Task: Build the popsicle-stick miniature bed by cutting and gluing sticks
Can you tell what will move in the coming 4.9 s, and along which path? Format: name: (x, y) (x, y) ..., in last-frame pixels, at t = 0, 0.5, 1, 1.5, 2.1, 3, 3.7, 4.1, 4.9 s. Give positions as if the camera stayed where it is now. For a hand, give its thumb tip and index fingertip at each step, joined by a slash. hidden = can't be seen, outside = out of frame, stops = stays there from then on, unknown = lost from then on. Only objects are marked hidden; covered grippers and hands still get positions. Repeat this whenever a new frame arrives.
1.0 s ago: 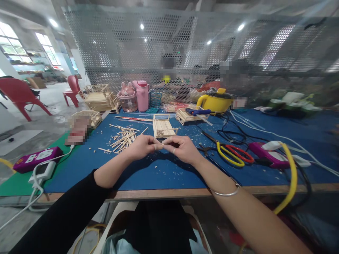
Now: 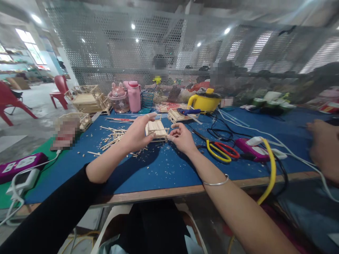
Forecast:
blue-handled cutting pliers: (201, 148) (201, 148) (201, 148) (201, 148) (204, 119) (162, 106) (171, 112) (175, 110) (160, 127)
thin wooden stick: hidden hidden hidden hidden hidden hidden hidden (135, 148) (137, 124)
left hand: (153, 134)/(157, 115) (166, 133)/(174, 117) (156, 128)/(167, 113) (129, 125)/(128, 116) (117, 119)/(115, 113) (138, 125)/(142, 132) (128, 144)/(131, 148) (130, 145)/(133, 149) (143, 125)/(142, 129)
right hand: (168, 136)/(172, 128) (169, 134)/(169, 127) (175, 134)/(171, 128) (207, 148)/(206, 149) (217, 126)/(224, 137) (160, 136)/(145, 115) (167, 137)/(157, 116) (169, 133)/(159, 114) (166, 142)/(152, 127)

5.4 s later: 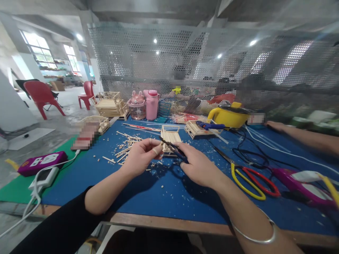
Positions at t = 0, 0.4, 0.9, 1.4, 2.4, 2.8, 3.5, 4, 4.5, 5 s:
blue-handled cutting pliers: (174, 149) (175, 147) (173, 150) (171, 152) (175, 148) (176, 149) (198, 132) (200, 145) (207, 132) (184, 140)
thin wooden stick: (158, 146) (159, 144) (157, 145) (156, 144) (168, 138) (167, 141) (161, 143) (161, 139) (162, 142) (169, 155)
left hand: (165, 146)/(162, 147) (164, 146)/(164, 150) (160, 144)/(159, 157) (157, 143)/(157, 154) (170, 136)/(160, 149) (170, 140)/(161, 154) (164, 141)/(163, 155) (163, 136)/(155, 153) (165, 137)/(160, 163) (169, 141)/(162, 167)
right hand: (183, 163)/(170, 149) (183, 161)/(171, 152) (180, 166)/(163, 148) (175, 165)/(163, 155) (180, 160)/(171, 152) (181, 159)/(173, 150) (201, 146)/(200, 133) (206, 154)/(204, 139) (193, 139)/(194, 134) (169, 155)/(171, 145)

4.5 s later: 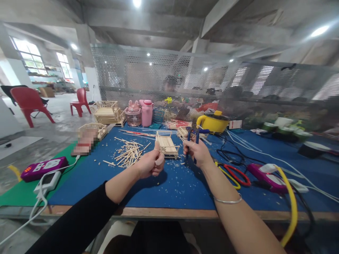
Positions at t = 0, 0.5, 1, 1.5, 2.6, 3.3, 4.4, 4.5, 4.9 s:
blue-handled cutting pliers: (193, 135) (175, 142) (177, 141) (178, 142) (181, 143) (169, 147) stops
thin wooden stick: (157, 144) (163, 155) (163, 152) (165, 149) (167, 151) (157, 142) stops
left hand: (159, 140)/(156, 162) (163, 143)/(158, 165) (169, 154)/(166, 147) (169, 149)/(163, 152) (168, 154)/(166, 162) (158, 141)/(160, 146) (156, 142)/(159, 144) (157, 143)/(159, 145) (158, 144)/(159, 147)
right hand: (182, 141)/(183, 138) (164, 154)/(165, 147) (164, 153)/(166, 145) (165, 151)/(166, 148) (169, 152)/(168, 147) (172, 160)/(163, 141) (172, 163)/(162, 142) stops

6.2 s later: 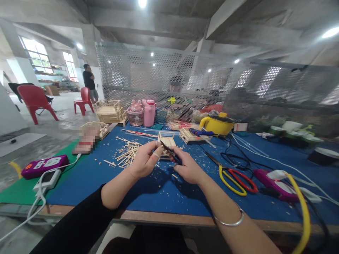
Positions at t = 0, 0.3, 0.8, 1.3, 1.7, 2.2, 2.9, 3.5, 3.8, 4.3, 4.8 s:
left hand: (162, 148)/(162, 154) (163, 146)/(163, 155) (162, 147)/(164, 153) (163, 147)/(163, 155) (171, 158)/(165, 155) (163, 148)/(161, 157) (165, 151)/(160, 157) (164, 153)/(162, 156) (164, 151)/(160, 158) (167, 154)/(162, 157) (165, 149)/(158, 162)

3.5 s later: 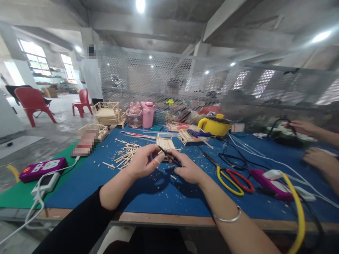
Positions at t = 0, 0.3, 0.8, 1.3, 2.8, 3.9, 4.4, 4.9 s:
blue-handled cutting pliers: (169, 156) (170, 154) (170, 154) (170, 157) (162, 156) (156, 164) stops
thin wooden stick: (160, 152) (160, 151) (162, 153) (161, 152) (152, 144) (150, 152) (148, 154) (149, 156)
left hand: (162, 154)/(160, 157) (162, 152)/(158, 159) (165, 155)/(161, 158) (164, 150)/(156, 163) (154, 143)/(161, 147) (148, 147)/(159, 164) (145, 148)/(158, 165) (146, 150)/(162, 161)
right hand: (176, 170)/(161, 154) (177, 170)/(163, 155) (175, 168)/(163, 154) (173, 167)/(164, 154) (164, 171)/(154, 156) (149, 169)/(150, 158) (148, 171)/(150, 160) (154, 173)/(151, 162)

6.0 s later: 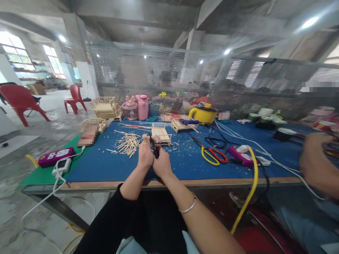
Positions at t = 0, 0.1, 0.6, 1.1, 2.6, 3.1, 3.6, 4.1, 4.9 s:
blue-handled cutting pliers: (154, 147) (154, 148) (155, 146) (158, 143) (184, 148) (185, 144) stops
left hand: (145, 135)/(158, 143) (145, 135)/(158, 143) (144, 132)/(155, 145) (147, 136)/(154, 140) (166, 154)/(158, 163) (166, 161)/(155, 158) (146, 136)/(138, 141) (128, 135)/(128, 133) (140, 142)/(142, 146)
right hand: (151, 152)/(149, 149) (151, 152)/(149, 149) (150, 151)/(149, 150) (158, 152)/(154, 149) (184, 150)/(193, 147) (188, 154)/(195, 149) (178, 144)/(190, 142) (156, 148)/(155, 149) (159, 145)/(157, 146)

